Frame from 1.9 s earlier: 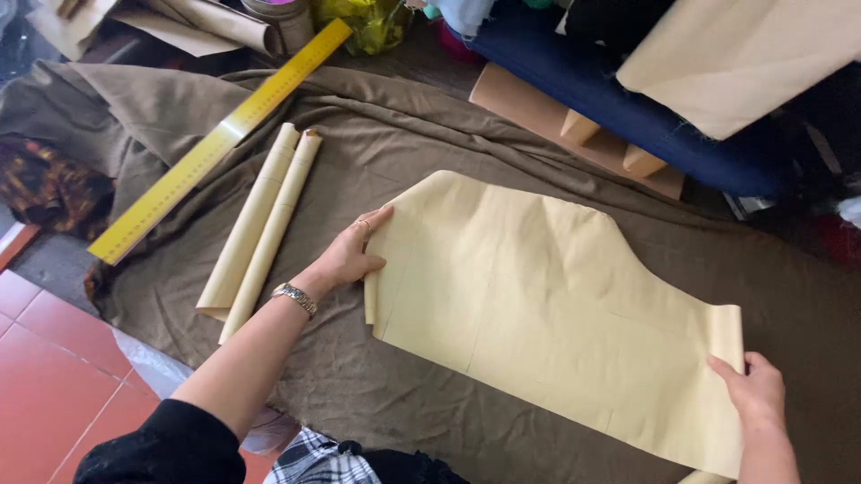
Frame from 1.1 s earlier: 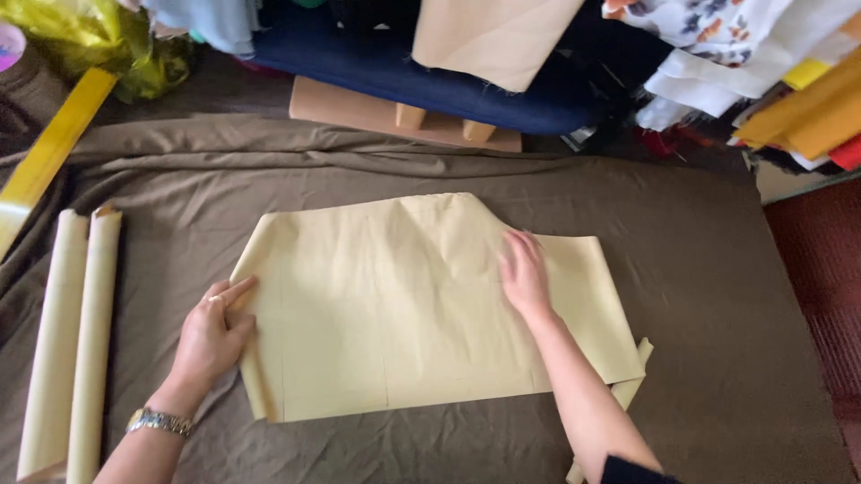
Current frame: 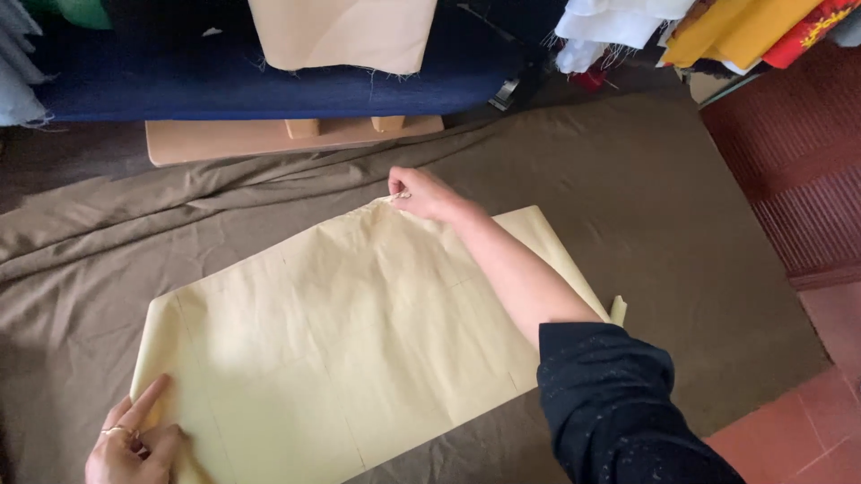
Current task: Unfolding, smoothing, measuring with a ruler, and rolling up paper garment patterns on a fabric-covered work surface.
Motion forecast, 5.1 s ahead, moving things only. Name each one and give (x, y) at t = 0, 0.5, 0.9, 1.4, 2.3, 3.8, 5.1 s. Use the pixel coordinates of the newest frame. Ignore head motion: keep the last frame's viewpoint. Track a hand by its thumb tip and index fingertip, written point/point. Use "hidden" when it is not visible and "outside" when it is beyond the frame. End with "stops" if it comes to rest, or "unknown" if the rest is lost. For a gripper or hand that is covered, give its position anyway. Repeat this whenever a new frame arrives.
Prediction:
short paper pattern with curved cutout: (363, 343) (362, 346) (361, 352) (346, 380) (321, 408) outside outside
yellow ruler: outside outside outside outside outside outside (268, 473)
left hand: (166, 436)/(161, 383) (176, 438)/(174, 380) (179, 440)/(175, 378) (163, 363)/(137, 315) (184, 423)/(154, 382) (113, 454)/(104, 418) outside
right hand: (394, 202)/(397, 196) (423, 182)/(407, 173) (313, 325)/(299, 284) (282, 368)/(279, 317) (211, 471)/(179, 426) (203, 475)/(176, 428) outside/(126, 449)

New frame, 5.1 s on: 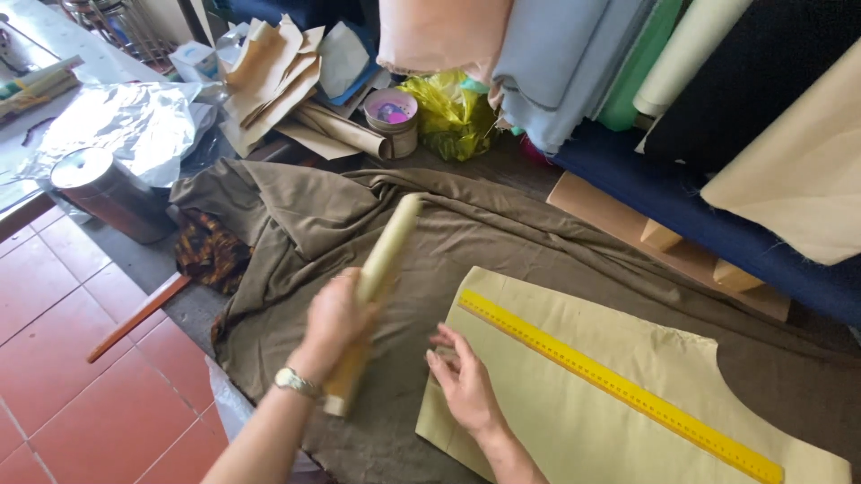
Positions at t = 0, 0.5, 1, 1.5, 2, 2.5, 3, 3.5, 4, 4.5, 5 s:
wide paper pattern with pointed edge: (374, 302) (434, 356) (452, 377) (440, 312) (486, 292) (510, 295) (522, 297) (540, 321) (472, 283) stops
long paper trouser pattern: (366, 298) (454, 328) (423, 296) (339, 236) (321, 249) (297, 235) (291, 213) (333, 280) (519, 385) (546, 383) (553, 388)
left hand: (374, 309)/(359, 290) (458, 361)/(464, 332) (441, 359)/(447, 307) (358, 274)/(349, 244) (347, 284)/(333, 238) (311, 270)/(294, 227) (289, 260)/(270, 209) (329, 244)/(363, 255) (506, 359)/(503, 333) (529, 368)/(524, 344) (523, 371)/(523, 343)
right hand: (430, 356)/(438, 326) (463, 346)/(484, 307) (509, 328)/(525, 298) (569, 331)/(590, 281) (669, 315)/(695, 307) (733, 327)/(751, 330) (757, 348)/(770, 352) (735, 372)/(738, 373) (503, 372)/(521, 331) (510, 388)/(530, 342) (522, 386)/(530, 354)

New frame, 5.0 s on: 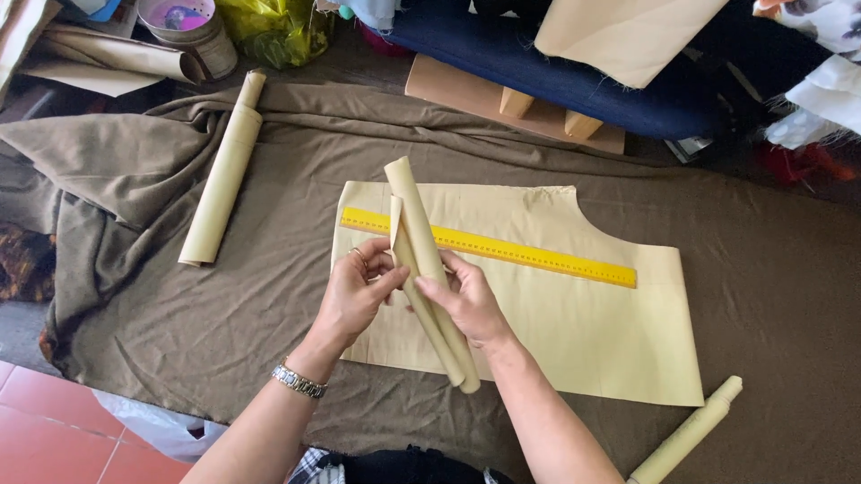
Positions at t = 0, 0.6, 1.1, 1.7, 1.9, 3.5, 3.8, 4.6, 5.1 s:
long paper trouser pattern: (430, 276) (434, 264) (444, 266) (462, 252) (476, 259) (415, 251) (397, 246) (410, 201) (455, 232)
left hand: (407, 272)/(402, 245) (411, 268)/(404, 245) (395, 294)/(405, 250) (386, 256)/(399, 244) (381, 250)/(399, 247) (252, 264)/(248, 200) unknown
right hand: (403, 284)/(405, 253) (415, 266)/(427, 250) (440, 254)/(446, 243) (481, 279)/(483, 257) (472, 264)/(489, 235) (585, 277)/(570, 255) (627, 274)/(617, 240) (672, 210)/(671, 199) (619, 171)/(604, 133)

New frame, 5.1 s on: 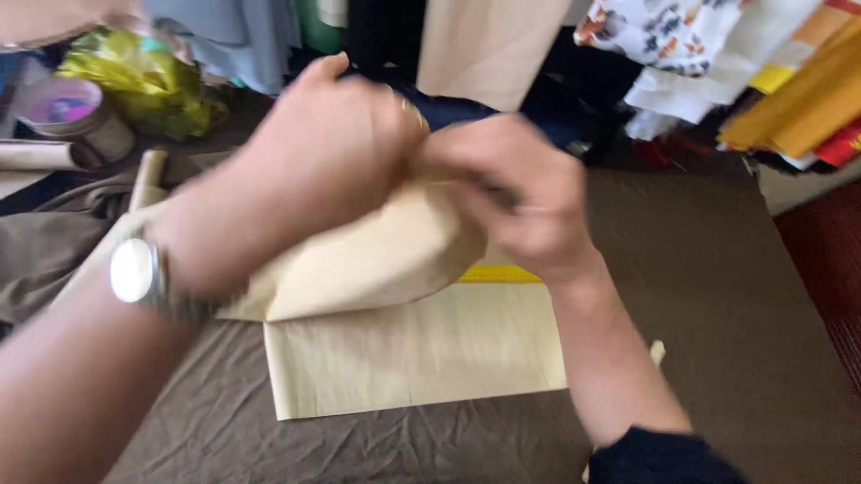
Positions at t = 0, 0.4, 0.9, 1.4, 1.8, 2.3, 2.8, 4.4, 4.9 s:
long paper trouser pattern: (350, 262) (369, 123) (251, 86) (183, 213) (139, 168) (143, 202) (406, 291) (395, 320) (362, 335)
left hand: (385, 168)/(387, 157) (284, 25)/(275, 38) (160, 59)/(172, 50) (11, 100)/(37, 65) outside/(15, 111) (16, 173)/(51, 139) (188, 273)/(173, 248) (229, 345)/(240, 334) unknown
right hand: (454, 187)/(444, 159) (431, 311)/(420, 259) (449, 262)/(444, 254) (457, 318)/(435, 242) (341, 359)/(359, 288) (358, 332)/(357, 310) (628, 199)/(632, 198) (562, 290)/(559, 282) (553, 307)/(552, 296)

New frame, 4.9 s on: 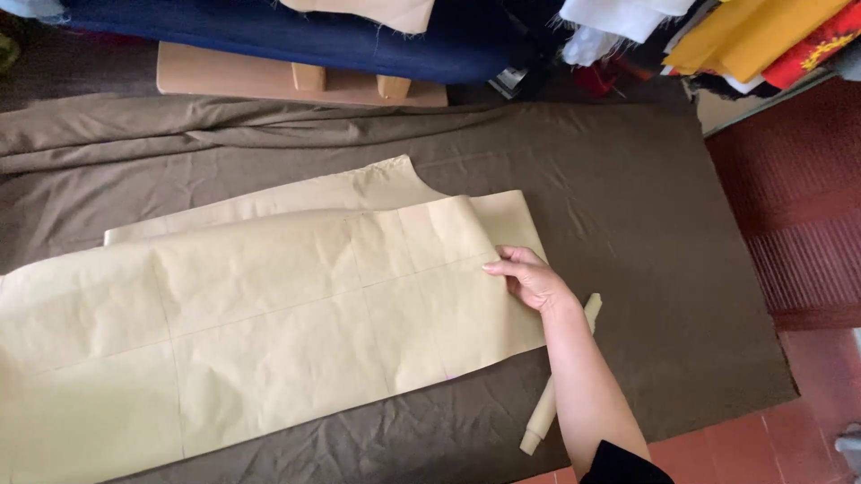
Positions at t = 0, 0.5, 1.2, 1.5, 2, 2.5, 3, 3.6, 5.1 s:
yellow ruler: (297, 267) (297, 267) (297, 267) hidden hidden hidden hidden (326, 185) (207, 289)
long paper trouser pattern: (256, 336) (229, 311) (227, 318) (220, 325) (220, 324) (225, 313) (223, 319) (223, 319) (236, 327)
right hand: (485, 268)/(483, 254) (456, 260)/(469, 253) (453, 239)/(457, 245) (438, 227)/(446, 216) (440, 239)/(449, 235) (465, 225)/(451, 214) (447, 228)/(439, 208) (467, 211)/(464, 201) (453, 252)/(461, 241)

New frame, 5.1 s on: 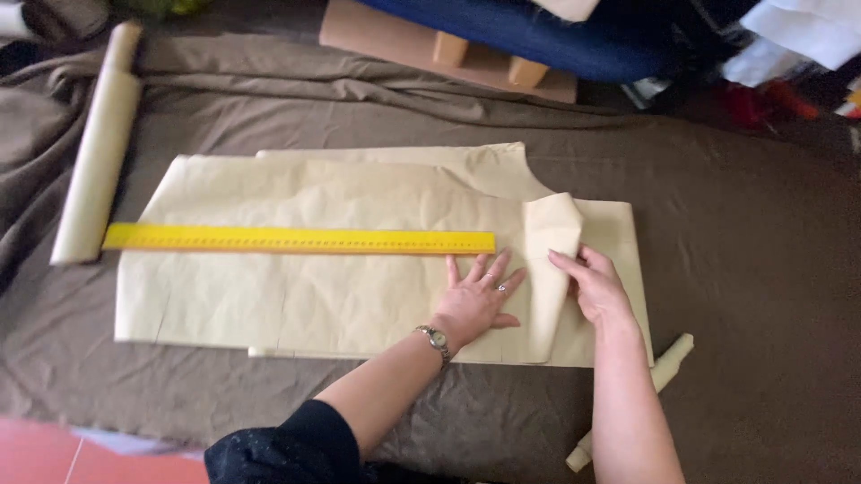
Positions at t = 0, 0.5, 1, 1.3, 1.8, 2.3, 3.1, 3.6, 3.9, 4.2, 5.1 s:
long paper trouser pattern: (343, 262) (355, 264) (409, 268) (405, 269) (397, 274) stops
slim rolled paper pattern: (662, 374) (662, 374) (662, 374) (662, 374) (662, 374) (639, 404) (579, 330) (537, 320) (541, 320) (567, 329) (559, 370)
left hand: (517, 323)/(522, 273) (525, 312)/(541, 291) (534, 317)/(560, 286) (537, 316)/(565, 289) (584, 331)/(578, 291) (576, 341)/(579, 305) (576, 304)/(570, 317) (513, 281)/(527, 284) (511, 289)/(517, 274) (557, 319)/(535, 276) (565, 331)/(536, 276)
right hand: (546, 252)/(554, 244) (552, 275)/(565, 270) (550, 233)/(552, 217) (549, 226)/(552, 214) (655, 295)/(655, 290) (659, 370)/(652, 358) (601, 279)/(614, 249) (537, 301)/(529, 292) (530, 306)/(526, 291) (542, 302)/(534, 295) (539, 325)/(538, 313)

